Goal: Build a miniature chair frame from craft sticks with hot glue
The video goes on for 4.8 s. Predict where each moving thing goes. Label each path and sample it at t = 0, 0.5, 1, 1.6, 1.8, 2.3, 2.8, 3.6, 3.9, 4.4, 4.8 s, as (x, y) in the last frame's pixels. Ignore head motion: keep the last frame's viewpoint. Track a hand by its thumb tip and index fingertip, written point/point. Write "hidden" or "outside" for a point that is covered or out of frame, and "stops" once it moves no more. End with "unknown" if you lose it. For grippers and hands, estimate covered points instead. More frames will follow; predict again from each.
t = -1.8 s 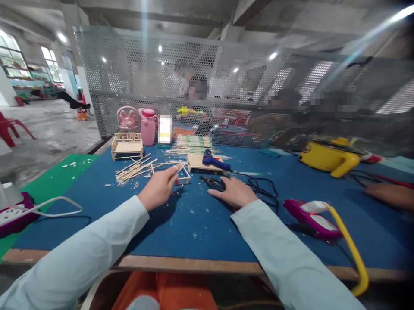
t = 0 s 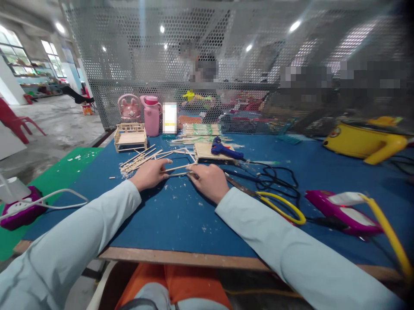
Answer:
left hand: (168, 175)/(172, 164) (168, 174)/(171, 164) (169, 177)/(173, 166) (162, 162)/(162, 159) (165, 169)/(167, 169) (167, 169)/(169, 170) (167, 175)/(170, 166) (163, 174)/(166, 168) (165, 176)/(169, 169) (168, 173)/(168, 158) (169, 172)/(168, 157)
right hand: (194, 173)/(192, 173) (199, 176)/(196, 169) (190, 179)/(187, 177) (191, 178)/(193, 181) (187, 177)/(186, 179) (186, 177)/(186, 179) (186, 178)/(178, 176) (191, 172)/(188, 158) (191, 174)/(187, 159) (190, 172)/(190, 153) (192, 169)/(194, 155)

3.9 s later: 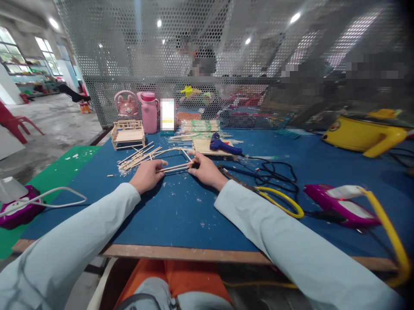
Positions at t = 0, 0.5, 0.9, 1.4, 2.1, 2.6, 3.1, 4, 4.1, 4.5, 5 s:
left hand: (163, 173)/(167, 165) (166, 170)/(166, 155) (167, 168)/(166, 153) (166, 165)/(162, 150) (165, 159)/(160, 166) (162, 156)/(159, 163) (159, 156)/(161, 158) (158, 156)/(158, 160) (158, 156)/(158, 160) (159, 157)/(157, 162) (157, 159)/(155, 165)
right hand: (189, 170)/(185, 155) (188, 169)/(188, 149) (190, 165)/(192, 151) (190, 165)/(194, 151) (193, 165)/(196, 152) (193, 161)/(197, 150) (192, 161)/(197, 148) (194, 162)/(198, 151) (194, 161)/(198, 151) (194, 163)/(197, 150) (193, 165)/(195, 150)

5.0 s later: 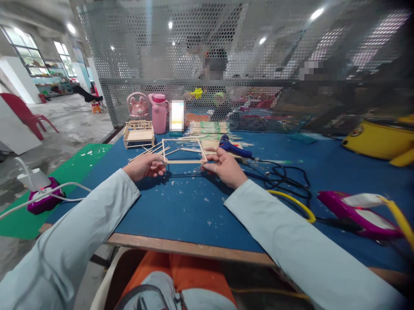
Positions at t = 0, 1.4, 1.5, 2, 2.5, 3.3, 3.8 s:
wooden stick chair frame: (184, 154) (189, 178) stops
blue hot glue gun: (232, 147) (232, 147) (232, 147) (232, 147) (230, 148) (245, 135) (229, 163)
left hand: (167, 158)/(165, 165) (168, 189)/(166, 185) (167, 190)/(165, 184) (160, 183)/(159, 174) (213, 244)/(202, 234) (203, 218)/(204, 214) (203, 218)/(201, 197)
right hand: (202, 166)/(204, 151) (219, 188)/(200, 179) (221, 189)/(201, 181) (242, 197)/(227, 186) (229, 153)/(230, 147) (243, 138)/(246, 146) (237, 163)/(237, 173)

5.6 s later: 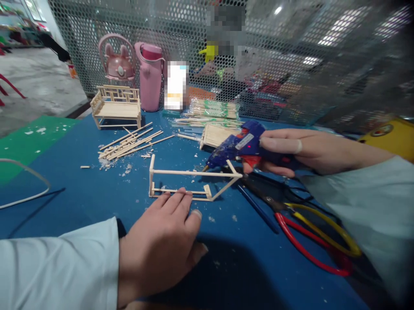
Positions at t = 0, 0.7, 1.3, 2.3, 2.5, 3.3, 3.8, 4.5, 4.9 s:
blue hot glue gun: (244, 146) (184, 154) (180, 154) (225, 143) (248, 152) (263, 129) (244, 143) (244, 142) (254, 144)
left hand: (203, 242)/(198, 215) (207, 242)/(198, 214) (206, 244)/(198, 213) (204, 243)/(199, 215) (203, 242)/(198, 216) (201, 242)/(199, 216) (200, 242)/(199, 213) (209, 249)/(214, 230) (125, 186)/(127, 160)
right hand: (253, 143)/(257, 164) (191, 151)/(192, 158) (186, 150)/(192, 158) (230, 144)/(238, 161) (252, 149)/(264, 169) (263, 136)/(262, 138) (246, 150)/(247, 136) (246, 152)/(247, 136) unknown

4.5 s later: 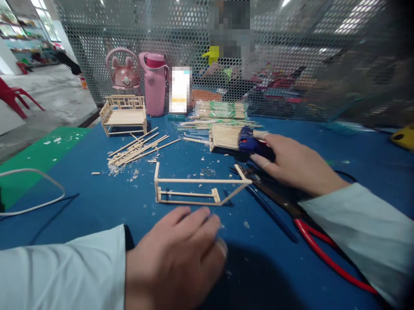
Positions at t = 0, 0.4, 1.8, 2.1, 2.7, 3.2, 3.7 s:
wooden stick chair frame: (197, 188) (197, 188) (203, 185) (207, 174) (195, 171) (184, 174) (181, 179)
blue hot glue gun: (252, 144) (264, 146) stops
thin wooden crossbar stick: (187, 195) (187, 195) hidden (204, 171) (195, 164) (183, 177) hidden
left hand: (218, 259)/(223, 239) (130, 193)/(132, 168) (173, 170)/(162, 154) (176, 158)/(169, 164) (163, 148)/(163, 152) (157, 148)/(159, 147) (161, 160)/(160, 156)

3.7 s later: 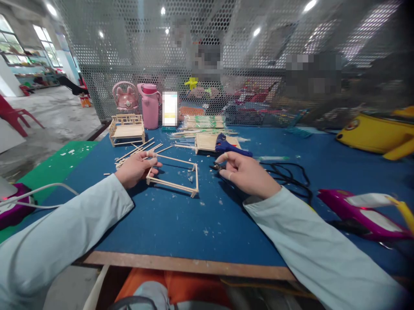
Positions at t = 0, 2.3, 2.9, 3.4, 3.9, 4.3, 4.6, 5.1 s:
wooden stick chair frame: (174, 174) (185, 176) (185, 176) (189, 176) (185, 172) (185, 170) (182, 168) (189, 152)
left hand: (158, 161)/(158, 158) (175, 182)/(175, 185) (176, 179)/(180, 175) (186, 193)/(190, 193) (167, 168)/(170, 165) (174, 192)/(173, 171) (160, 180)/(160, 166) (169, 174)/(164, 175)
right hand: (221, 173)/(216, 165) (293, 154)/(290, 166) (232, 138)/(233, 153) (227, 172)/(201, 166) (220, 182)/(196, 180) (212, 182)/(200, 184) (204, 188)/(192, 185) (206, 161)/(207, 170)

